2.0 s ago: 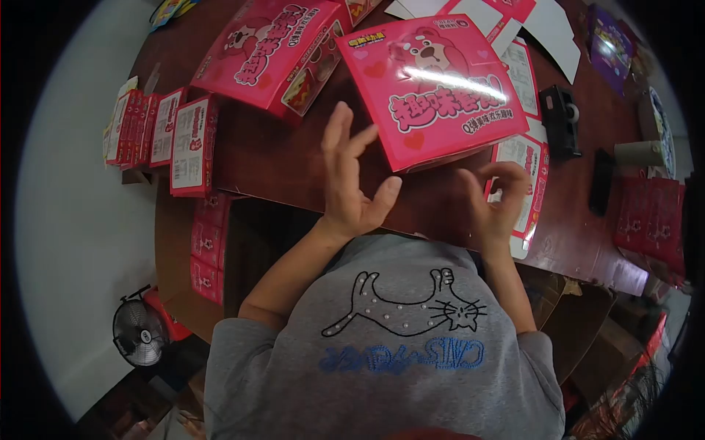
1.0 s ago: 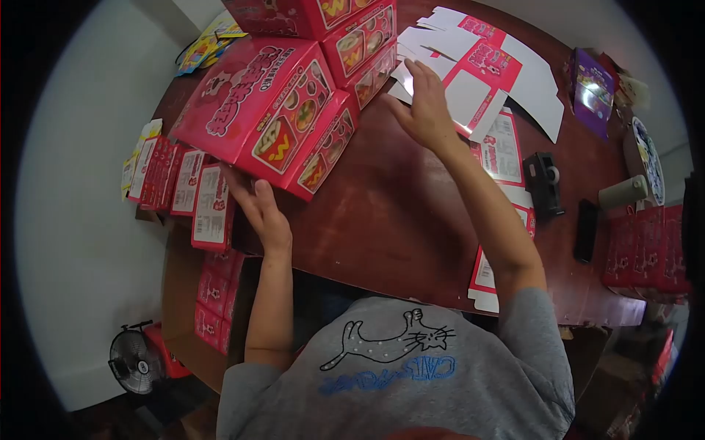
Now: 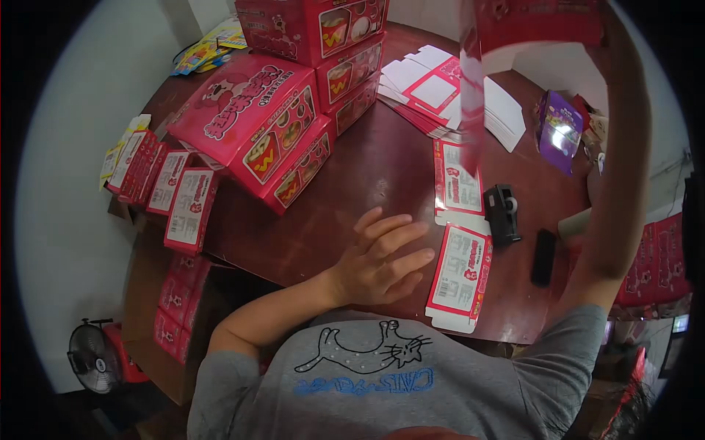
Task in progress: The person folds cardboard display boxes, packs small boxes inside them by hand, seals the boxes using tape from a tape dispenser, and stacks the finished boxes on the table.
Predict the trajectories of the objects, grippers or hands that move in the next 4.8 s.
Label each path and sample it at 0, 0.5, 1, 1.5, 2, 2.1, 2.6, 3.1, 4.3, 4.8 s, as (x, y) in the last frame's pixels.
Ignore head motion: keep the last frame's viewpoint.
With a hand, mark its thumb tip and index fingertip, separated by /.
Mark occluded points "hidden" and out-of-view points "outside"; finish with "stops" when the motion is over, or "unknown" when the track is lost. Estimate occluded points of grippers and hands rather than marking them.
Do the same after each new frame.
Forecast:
pink bear display box: (523, 38) (484, 95) (411, 154) (383, 169) (359, 269) (355, 283) (380, 279) (391, 280) (391, 218) (384, 212)
left hand: (417, 272)/(426, 250) (463, 143)/(434, 103) (355, 158)/(382, 155) (293, 137)/(320, 138) (312, 179)/(345, 197) (357, 217)/(366, 243) (414, 241)/(420, 264) (421, 216)/(444, 239) (393, 230)/(393, 202) (335, 202)/(316, 138)
right hand: (563, 33)/(554, 31) (625, 87)/(615, 72) (532, 222)/(541, 184) (554, 205)/(559, 188) (368, 274)/(371, 245) (367, 312)/(373, 287) (379, 313)/(399, 298) (378, 320)/(403, 304) (455, 167)/(463, 121) (416, 166)/(428, 131)

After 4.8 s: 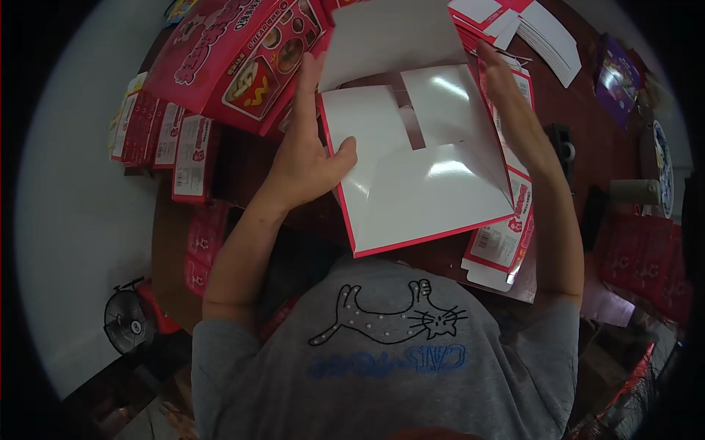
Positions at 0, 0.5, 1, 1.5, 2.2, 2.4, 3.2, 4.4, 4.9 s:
pink bear display box: (416, 154) (419, 167) (576, 216) (423, 114) (164, 201) (164, 201) (164, 201) (164, 201) (298, 162)
bunch of small pink boxes: (136, 129) (136, 129) (136, 129) (136, 129) (136, 129) (135, 141) (149, 257) (294, 200) (525, 81)
left hand: (349, 136)/(313, 55) (376, 117)/(363, 78) (580, 169)/(578, 127) (396, 206)/(400, 198) (156, 156)/(123, 174) (155, 152)/(123, 170) (134, 312)/(117, 268) (306, 277)/(290, 211) (287, 216)/(246, 108)
right hand: (460, 89)/(475, 46) (432, 135)/(412, 72) unknown

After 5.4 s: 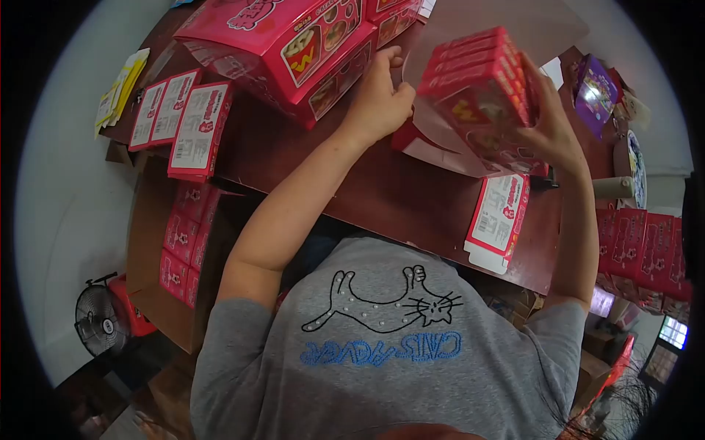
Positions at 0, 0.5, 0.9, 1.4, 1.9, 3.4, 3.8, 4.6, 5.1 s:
pink bear display box: (452, 126) (425, 105) (425, 105) (425, 105) (425, 105) (425, 105) (425, 105) (472, 113) (484, 107)
bunch of small pink boxes: (479, 99) (453, 127) (478, 132) stops
bunch of small pink boxes: (199, 129) (199, 129) (194, 138) (170, 113) (142, 119) (348, 188) (329, 155) (590, 151) (490, 90)
left hand: (407, 87)/(395, 59) (352, 137)/(330, 97) (189, 159)/(179, 167) (150, 137)/(150, 137) (120, 154)/(110, 161) (241, 165)/(293, 178) (262, 187)/(268, 172) outside outside
right hand: (502, 127)/(523, 54) (436, 159)/(455, 94) (183, 140)/(178, 100) (147, 78)/(175, 68) (124, 74)/(153, 62) (338, 193)/(346, 141) (348, 207)/(347, 105) (558, 194)/(640, 185) (478, 129)/(492, 155)

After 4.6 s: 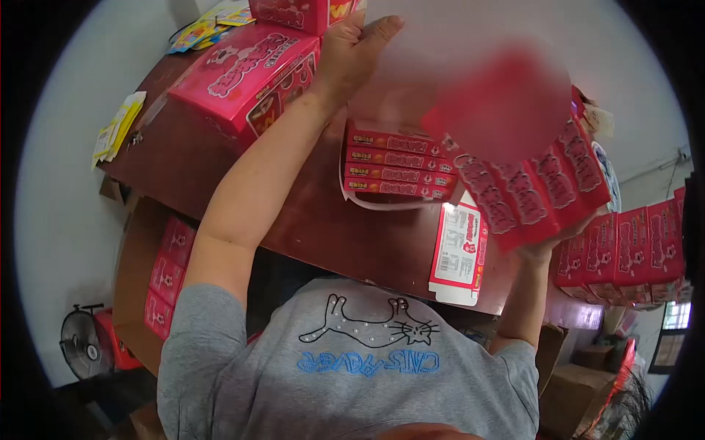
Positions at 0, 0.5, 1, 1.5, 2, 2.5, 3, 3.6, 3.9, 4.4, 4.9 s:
pink bear display box: (402, 154) (397, 145) (379, 134) (367, 141) (396, 151) (396, 151) (399, 150) (399, 162) (397, 163) (397, 164) (409, 159)
bunch of small pink boxes: (523, 165) (422, 132) (441, 129) (438, 143) (392, 122) (392, 124) (392, 124) hidden hidden hidden hidden
left hand: (401, 26)/(405, 24) (397, 38)/(405, 31) (448, 46)/(440, 60) (320, 72)/(333, 77) (315, 29)/(326, 22) (347, 148)/(328, 111) (361, 149)/(346, 107) (371, 202)/(375, 156) (376, 222)/(383, 175) (377, 226)/(388, 189) (403, 207)/(409, 197)
right hand: (492, 212)/(581, 181) (413, 169)/(418, 188) (432, 160)/(410, 160) (413, 156)/(398, 127) (376, 157)/(368, 101) (485, 102)/(471, 90) (434, 118)/(430, 93) (434, 204)/(427, 153) (437, 212)/(430, 174) (450, 210)/(438, 189) (448, 208)/(447, 195)

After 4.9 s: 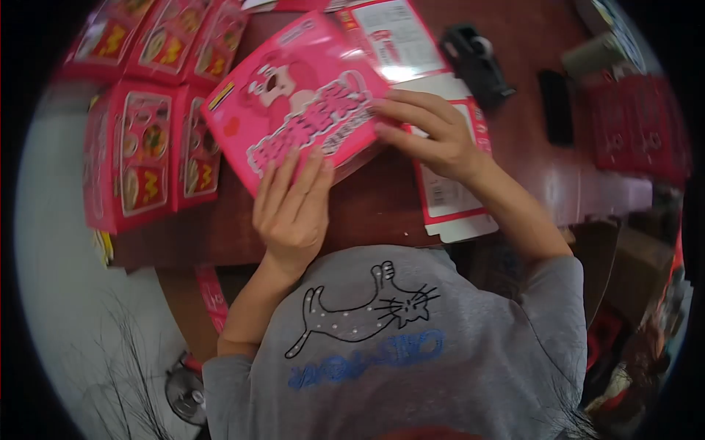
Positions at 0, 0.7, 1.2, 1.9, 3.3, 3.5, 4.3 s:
pink bear display box: (300, 110) (324, 120) (317, 115) (303, 118) (301, 113) (292, 121) (287, 113)
left hand: (323, 180)/(323, 164) (364, 152)/(370, 140) (362, 152)/(367, 138) (359, 152)/(367, 128) (293, 200)/(284, 186) (288, 206)/(279, 191) (269, 169)/(242, 139)
right hand: (396, 140)/(381, 128) (502, 77)/(493, 77) (520, 86)/(507, 81) (421, 141)/(421, 97) (502, 115)/(505, 112) (375, 190)/(368, 154) (401, 110)/(407, 90)

